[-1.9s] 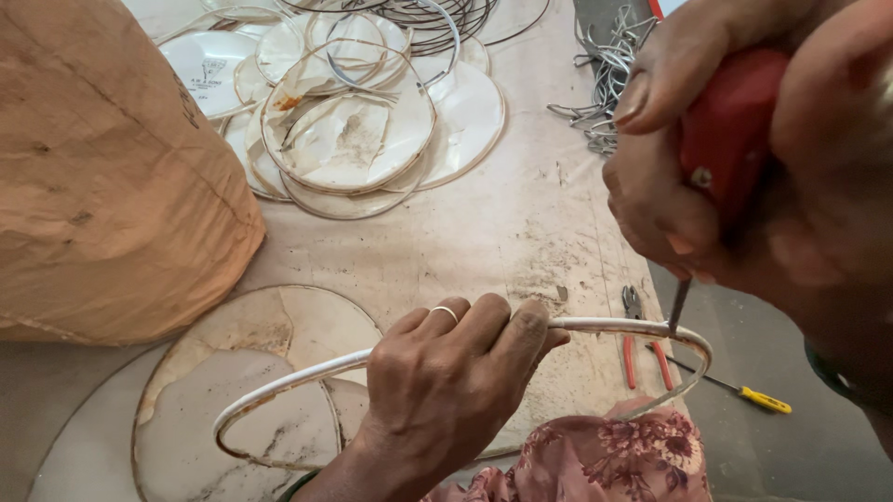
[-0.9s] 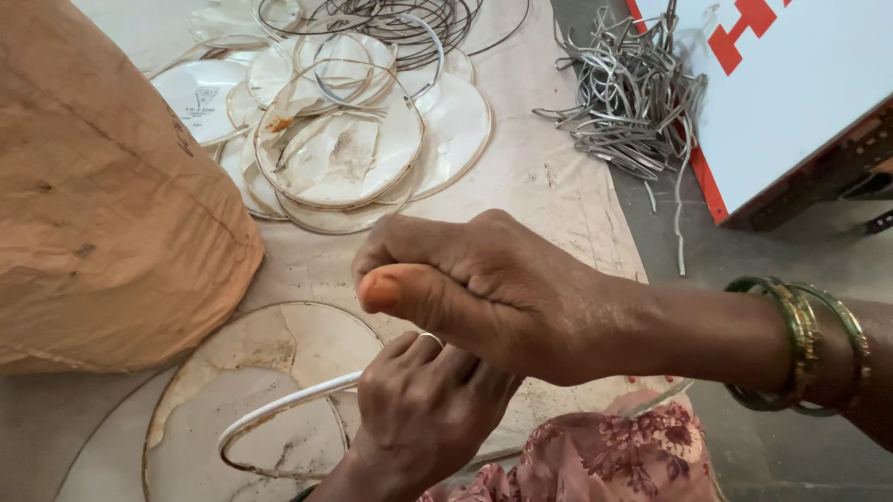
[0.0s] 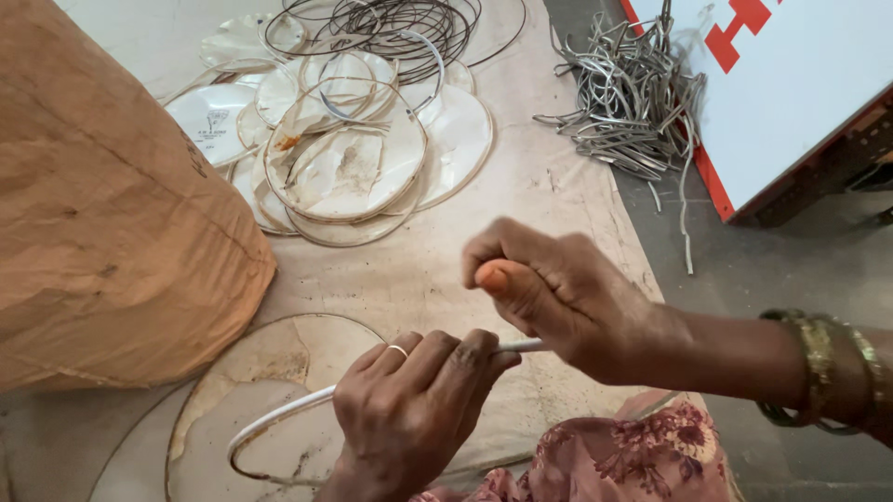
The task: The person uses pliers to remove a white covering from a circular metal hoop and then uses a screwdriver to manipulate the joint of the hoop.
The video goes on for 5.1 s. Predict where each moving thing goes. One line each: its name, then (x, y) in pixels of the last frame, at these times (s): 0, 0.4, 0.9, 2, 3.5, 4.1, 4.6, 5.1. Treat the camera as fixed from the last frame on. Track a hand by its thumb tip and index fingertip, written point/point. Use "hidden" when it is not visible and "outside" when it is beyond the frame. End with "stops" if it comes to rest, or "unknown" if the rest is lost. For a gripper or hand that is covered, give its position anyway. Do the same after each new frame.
metal hoop with white covering: (460, 410) (457, 399) (455, 399) (465, 402) (474, 408) (462, 425) (471, 435) (467, 404)
red-handled screwdriver: hidden (706, 182) (573, 205) (559, 245) (643, 212) (445, 273) (593, 384) (659, 228)
left hand: (511, 353)/(479, 339) (514, 348)/(478, 342) (514, 351)/(477, 339) (524, 363)/(490, 345) (543, 385)/(513, 358) (533, 393)/(525, 378) (539, 412)/(533, 394) (544, 417)/(533, 389)
right hand: (503, 257)/(480, 284) (826, 34)/(642, 98) (607, 84)/(499, 160) (551, 137)/(469, 226) (681, 39)/(553, 145) (436, 277)/(423, 321) (391, 312)/(416, 346) (668, 54)/(576, 141)

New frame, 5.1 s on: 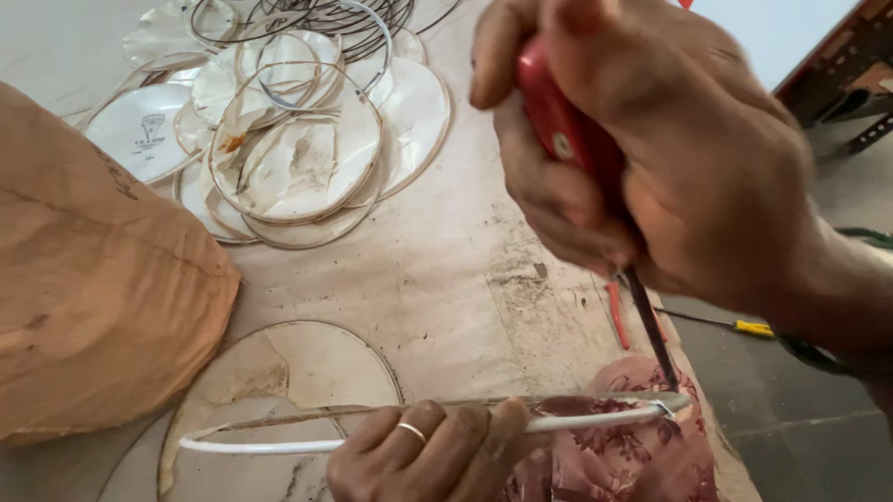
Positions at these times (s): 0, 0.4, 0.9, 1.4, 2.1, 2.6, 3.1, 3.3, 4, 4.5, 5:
metal hoop with white covering: (435, 424) (437, 427) (431, 429) (435, 432) (440, 425) (420, 387) (469, 323) (502, 337) (549, 348) (468, 297) (402, 305)
red-handled screwdriver: (607, 223) (648, 287) (505, 298) (579, 403) (619, 265) (714, 320) (734, 309) (744, 319) (728, 284) (539, 144) (560, 111)
left hand: (520, 423)/(504, 396) (504, 419)/(490, 393) (503, 430)/(495, 403) (491, 434)/(485, 408) (500, 381)/(478, 360) (437, 309)/(401, 316) (524, 256)/(513, 250) (620, 291)/(607, 291) (675, 326)/(672, 318) (443, 223)/(421, 194) (291, 221)/(282, 223)
right hand: (585, 1)/(499, 123) (714, 150)/(559, 235) (512, 296)/(453, 338) (334, 316)/(348, 352) (666, 284)/(580, 261) (727, 283)/(716, 258) (735, 319)/(767, 297) (802, 314)/(812, 313) (700, 309)/(703, 315) (515, 206)/(528, 169) (538, 186)/(554, 172)

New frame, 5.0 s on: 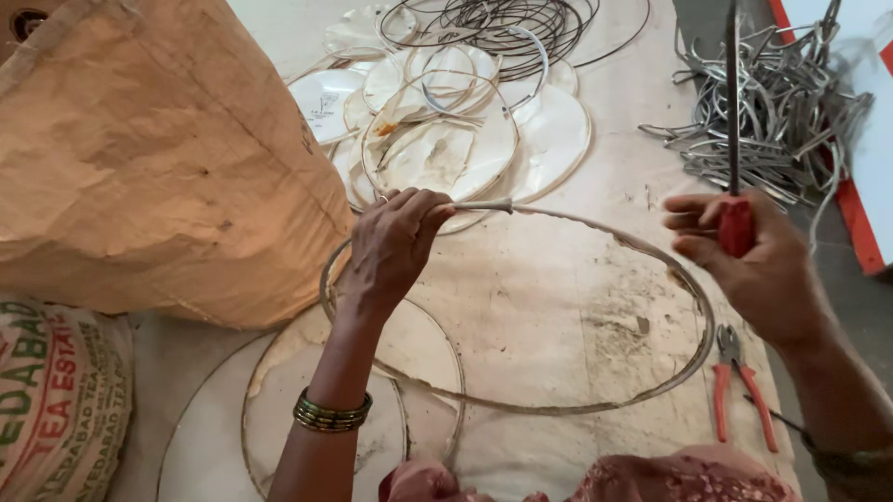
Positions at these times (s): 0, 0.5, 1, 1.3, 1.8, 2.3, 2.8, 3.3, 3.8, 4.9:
metal hoop with white covering: (516, 307) (502, 285) (511, 280) (508, 282) (509, 282) (509, 282) (516, 293) (528, 314) stops
red-handled screwdriver: (734, 174) (615, 251) (602, 235) (598, 228) (603, 224) (610, 213) (635, 219) (650, 227) (637, 236) (610, 270)
left hand: (451, 206)/(442, 206) (421, 187)/(419, 195) (421, 187)/(420, 195) (423, 187)/(422, 194) (424, 186)/(421, 196) (428, 188)/(426, 198) (437, 197)/(436, 205) (444, 221)/(437, 225) (435, 215)/(432, 224) (429, 218)/(424, 226)
right hand: (685, 240)/(706, 231) (632, 276)/(623, 230) (627, 266)/(614, 233) (631, 266)/(605, 220) (645, 264)/(606, 219) (640, 249)/(618, 210) (680, 247)/(641, 222) (699, 254)/(663, 225) (679, 262)/(639, 223) (641, 290)/(620, 265)

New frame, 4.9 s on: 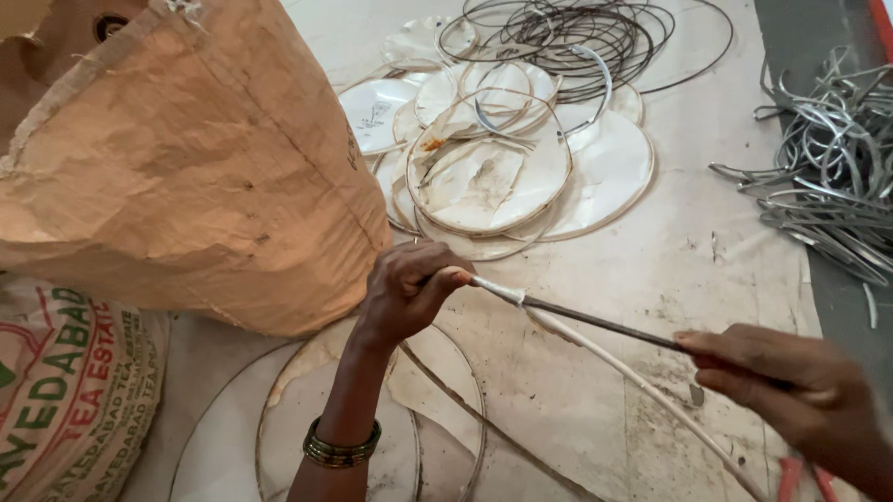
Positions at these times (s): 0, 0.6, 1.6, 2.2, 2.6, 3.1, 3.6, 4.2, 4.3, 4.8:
metal hoop with white covering: (572, 397) (561, 404) (580, 397) (583, 397) (589, 403) (565, 411) (596, 420) (543, 275) (543, 257) (593, 292)
red-handled screwdriver: (670, 344) (594, 367) (672, 311) (675, 293) (691, 282) (662, 320) (627, 375) outside outside outside
left hand: (474, 269)/(466, 274) (461, 258)/(457, 267) (462, 253)/(468, 264) (469, 254)/(475, 263) (476, 261)/(479, 272) (466, 278)/(473, 291) (465, 262)/(467, 269) (509, 221)/(504, 216) (494, 233)/(506, 233) (585, 337)/(594, 336)
right hand: (707, 375)/(683, 341) (616, 396)/(598, 369) (725, 370)/(685, 305) (724, 344)/(676, 285) (719, 312)/(687, 281) (696, 344)/(665, 310) (631, 369)/(614, 347) outside outside (723, 465)/(723, 430)

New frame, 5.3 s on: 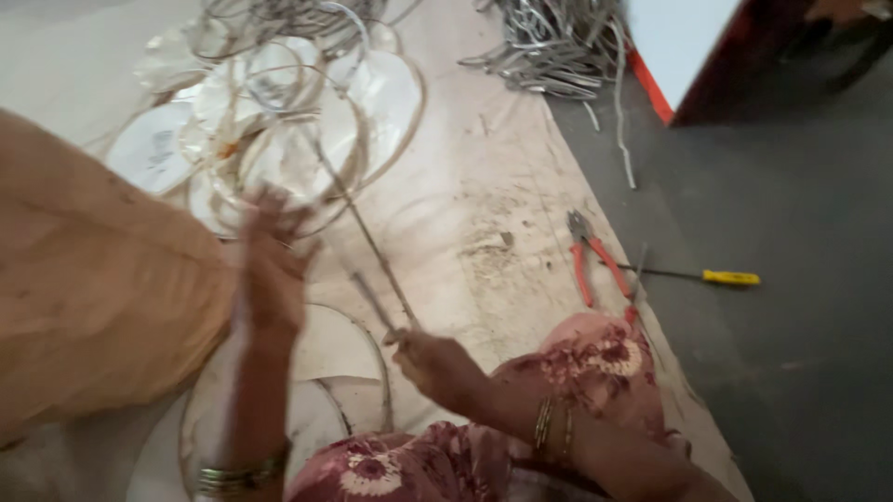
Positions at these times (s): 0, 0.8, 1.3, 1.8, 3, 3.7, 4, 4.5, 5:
metal hoop with white covering: (360, 244) (306, 195) (307, 219) (291, 241) (286, 248) (293, 244) (296, 244) (287, 219) (263, 237)
red-handled pliers: (589, 252) (578, 265) (552, 241) (405, 388) (377, 383) (377, 388) (374, 383) (367, 353) (400, 404)
left hand: (259, 208)/(278, 188) (270, 187)/(268, 166) (285, 194)/(280, 176) (260, 222)/(251, 203) (265, 241)/(251, 220) (269, 227)/(261, 214) (270, 226)/(245, 214) (252, 193)/(229, 191) (193, 220)/(199, 230)
right hand: (396, 358)/(390, 341) (566, 283)/(572, 269) (557, 247)/(550, 249) (439, 384)/(402, 404) (425, 369)/(428, 393) (418, 388)/(413, 400) (405, 388)/(374, 388) (382, 363)/(353, 365) (419, 420)/(385, 416)

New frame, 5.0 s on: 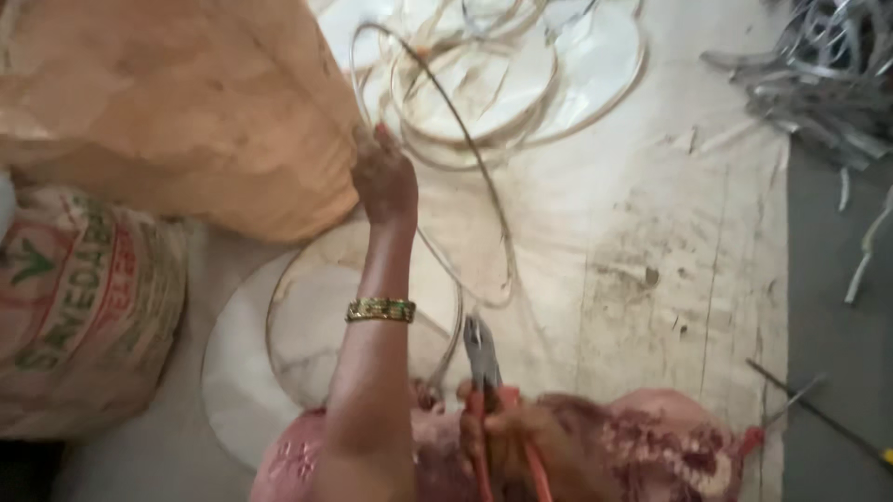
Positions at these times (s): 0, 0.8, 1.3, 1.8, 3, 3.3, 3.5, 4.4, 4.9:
metal hoop with white covering: (434, 165) (440, 165) (443, 143) (456, 135) (422, 150) (436, 149) (439, 154) (417, 214) (432, 181)
red-handled pliers: (490, 399) (486, 372) (474, 332) (476, 373) (457, 330) (464, 333) (468, 324) (503, 399) (515, 368)
left hand: (388, 123)/(387, 134) (422, 168)/(402, 141) (422, 139)/(394, 118) (405, 117)/(396, 108) (384, 156)/(397, 138) (412, 153)/(398, 145) (415, 144)/(400, 143) (357, 162)/(355, 164) (343, 119)/(349, 135)
right hand: (491, 414)/(462, 388) (488, 385)/(449, 352) (467, 341)/(454, 335) (476, 402)/(453, 384) (451, 349)/(427, 326) (449, 331)/(444, 335) (456, 326)/(454, 327) (539, 334)/(527, 326) (558, 362)/(539, 359)

